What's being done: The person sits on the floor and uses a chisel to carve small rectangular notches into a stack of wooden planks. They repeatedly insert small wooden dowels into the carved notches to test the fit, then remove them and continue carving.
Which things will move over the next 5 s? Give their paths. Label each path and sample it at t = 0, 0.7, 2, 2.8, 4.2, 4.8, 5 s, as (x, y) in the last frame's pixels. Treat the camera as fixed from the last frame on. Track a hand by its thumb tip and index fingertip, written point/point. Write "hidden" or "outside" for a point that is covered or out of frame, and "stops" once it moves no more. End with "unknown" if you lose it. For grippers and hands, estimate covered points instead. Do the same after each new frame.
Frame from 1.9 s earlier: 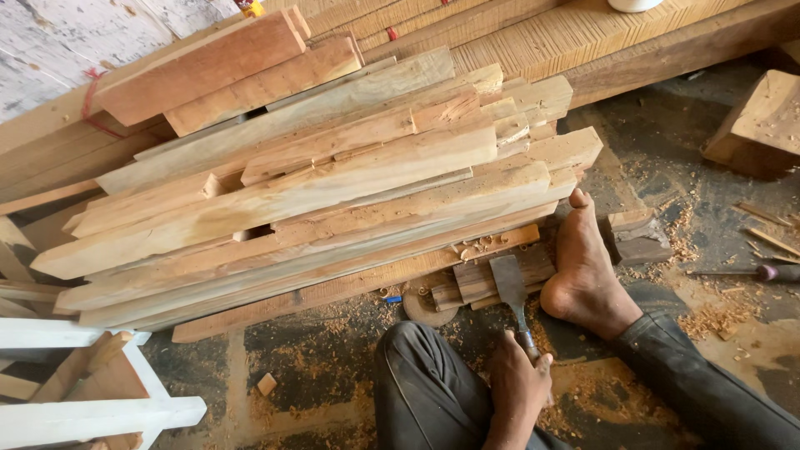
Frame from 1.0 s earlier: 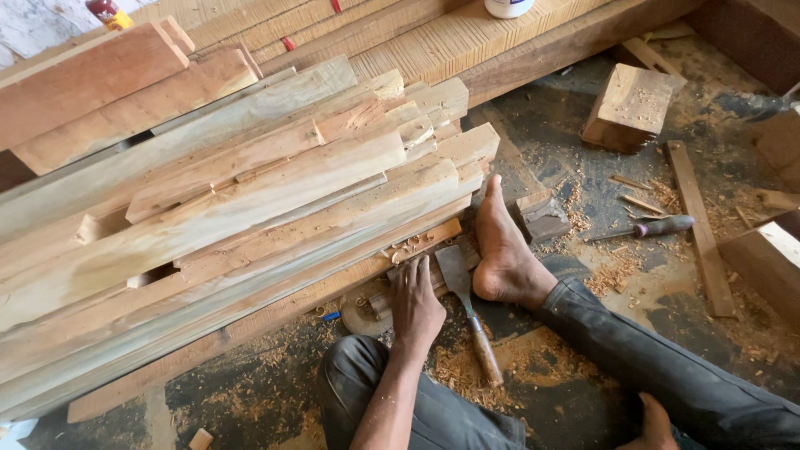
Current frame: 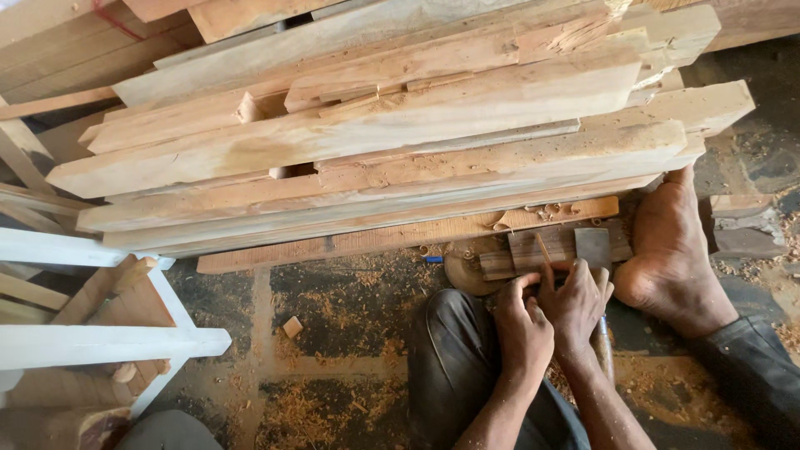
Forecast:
wide chisel with wooden handle: (601, 318) (602, 317) (582, 327) (627, 322) (573, 299) (603, 333) (581, 333)
small wooden dowel: (545, 250) (537, 233) (545, 240) (546, 238) hidden (547, 243) (547, 243)
left hand: (532, 299)/(535, 275) (552, 259)/(539, 237) (570, 309)/(593, 324) (556, 270)/(556, 254) (564, 274)/(581, 284) (596, 315)/(613, 318) (573, 314)/(596, 321)
right hand: (547, 263)/(562, 268) (588, 349)/(608, 330) (585, 369)/(585, 330) (623, 348)/(629, 317) (573, 328)/(580, 296) (599, 366)/(610, 332) (588, 369)/(593, 332)

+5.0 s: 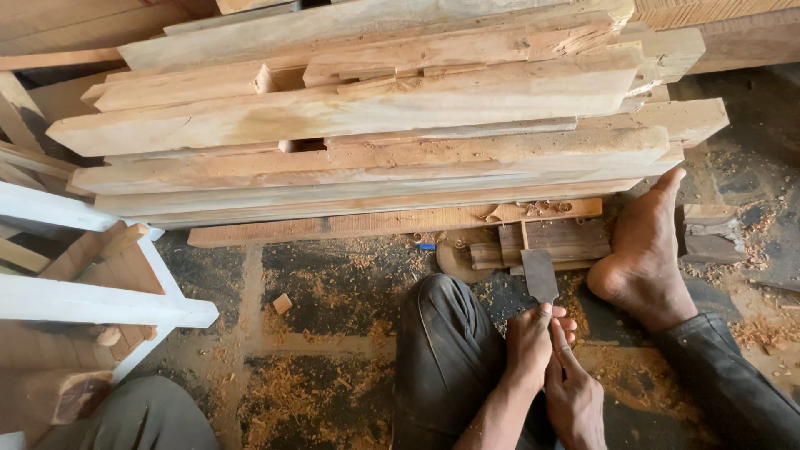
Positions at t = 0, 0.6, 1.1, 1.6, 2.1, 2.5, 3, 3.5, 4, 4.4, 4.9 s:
wide chisel with wooden handle: (549, 318) (542, 290) (557, 316) (542, 294) (544, 286) (577, 310) (555, 316) (545, 315) (532, 286) (570, 305) (573, 313)
left hand: (543, 304)/(564, 313) (539, 268)/(556, 277) (555, 297)/(571, 303) (537, 278)/(551, 286) (525, 264)/(531, 274) (523, 262)/(529, 250) (519, 258)/(514, 237) (532, 290)/(542, 299) (523, 260)/(532, 266) (523, 247)/(511, 250) (539, 245)/(513, 242)
right hand: (553, 356)/(560, 321) (543, 313)/(552, 284) (557, 351)/(569, 320) (543, 324)/(551, 294) (552, 308)/(554, 280) (573, 337)/(584, 310) (552, 345)/(565, 314) (545, 344)/(556, 314) (529, 310)/(543, 282) (584, 319)/(576, 295) (569, 336)/(580, 315)

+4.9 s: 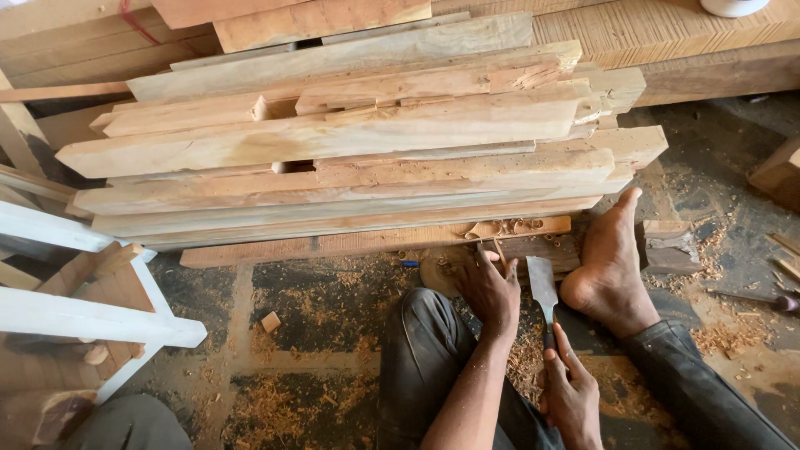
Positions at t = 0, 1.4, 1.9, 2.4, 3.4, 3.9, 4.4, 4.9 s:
wide chisel with wooden handle: (550, 326) (524, 306) (550, 321) (550, 314) (543, 316) stops
small wooden dowel: hidden hidden hidden hidden hidden hidden outside (593, 396)
left hand: (516, 262)/(492, 260) (488, 265)/(489, 272) (474, 226)/(470, 224) (403, 103)/(399, 87) unknown
right hand: (546, 349)/(557, 328) (530, 328)/(532, 304) (550, 294)/(568, 253) (552, 313)/(573, 267) outside outside outside (613, 423)/(619, 412)

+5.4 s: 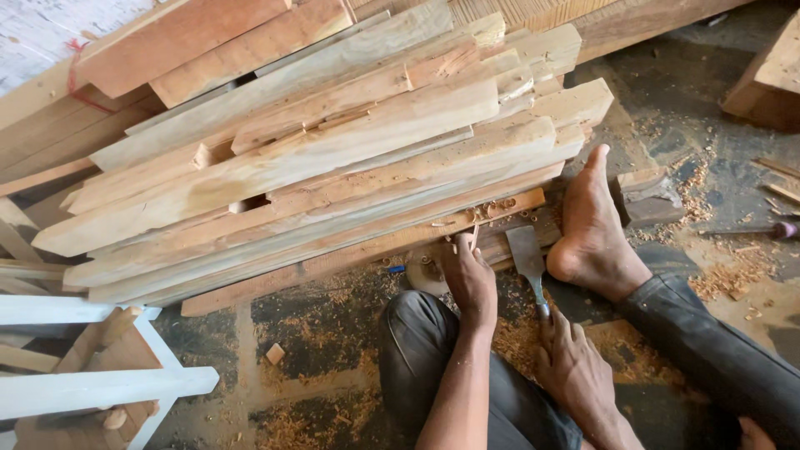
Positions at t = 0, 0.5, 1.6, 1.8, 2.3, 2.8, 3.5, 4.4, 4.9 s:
wide chisel with wooden handle: (540, 299) (543, 314) (519, 297) (506, 286) (552, 311) (535, 313) (524, 294) (551, 301) (533, 312)
left hand: (475, 248)/(468, 240) (489, 254)/(489, 242) (511, 285)/(537, 295) (499, 272)/(523, 280) (539, 294)/(567, 308) (524, 298)/(552, 310) (515, 276)/(539, 288) (489, 251)/(489, 239) (481, 261)/(482, 242)
right hand: (539, 347)/(558, 309) (545, 348)/(560, 313) (531, 342)/(528, 304) (514, 325)/(515, 289) (554, 348)/(563, 313) (545, 349)/(543, 316) (529, 324)/(529, 300) (554, 330)/(560, 300) (538, 342)/(546, 310)

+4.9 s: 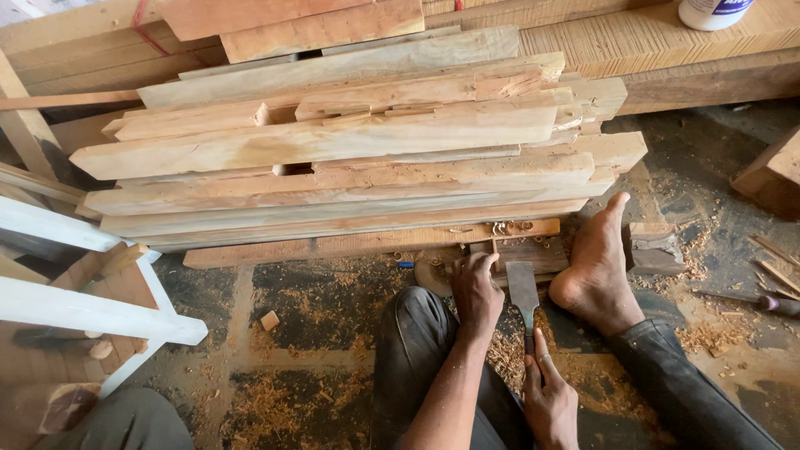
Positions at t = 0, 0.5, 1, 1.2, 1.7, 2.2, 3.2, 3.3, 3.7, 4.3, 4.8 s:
wide chisel with wooden handle: (529, 330) (521, 332) (519, 324) (517, 319) (514, 299) (519, 300) (534, 334) (530, 335) (516, 331) (514, 326) (509, 302)
left hand: (488, 274)/(493, 256) (496, 285)/(495, 283) (514, 308)/(531, 318) (514, 302)/(530, 313) (511, 287)/(526, 296) (492, 280)/(495, 281) (493, 275)/(493, 255) (489, 276)/(487, 259) (505, 308)/(525, 322) (502, 307)/(523, 318) (502, 279)/(519, 290)
right hand: (528, 358)/(541, 330) (521, 361)/(532, 332) (520, 355)/(527, 327) (519, 348)/(527, 322) (511, 327)/(521, 304) (528, 323)/(531, 301) (532, 366)/(545, 337) (529, 367)/(543, 337) (517, 369)/(527, 336) (516, 362)/(522, 332) (508, 330)/(517, 305)

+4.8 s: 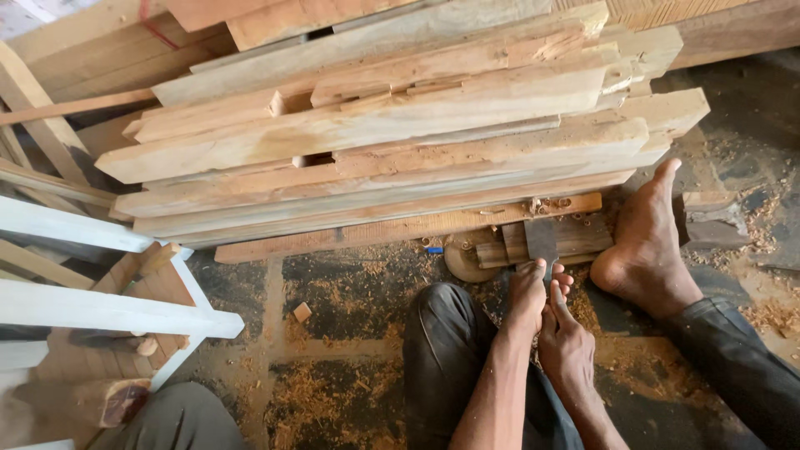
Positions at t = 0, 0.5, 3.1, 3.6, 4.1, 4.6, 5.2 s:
wide chisel with wooden handle: (548, 283) (583, 290) (580, 292) (580, 292) (580, 292) (580, 292) (578, 302)
small wooden dowel: (532, 233) (534, 232) hidden hidden (418, 90) stops
small wooden dowel: hidden hidden outside outside (539, 246) (532, 230) (529, 224)
left hand: (537, 258)/(557, 268) (539, 247)/(528, 247) unknown
right hand: (548, 311)/(556, 284) (583, 317)/(590, 291) outside (703, 199)/(647, 173) (554, 260)/(564, 265) (531, 242)/(551, 243) (568, 326)/(592, 314)

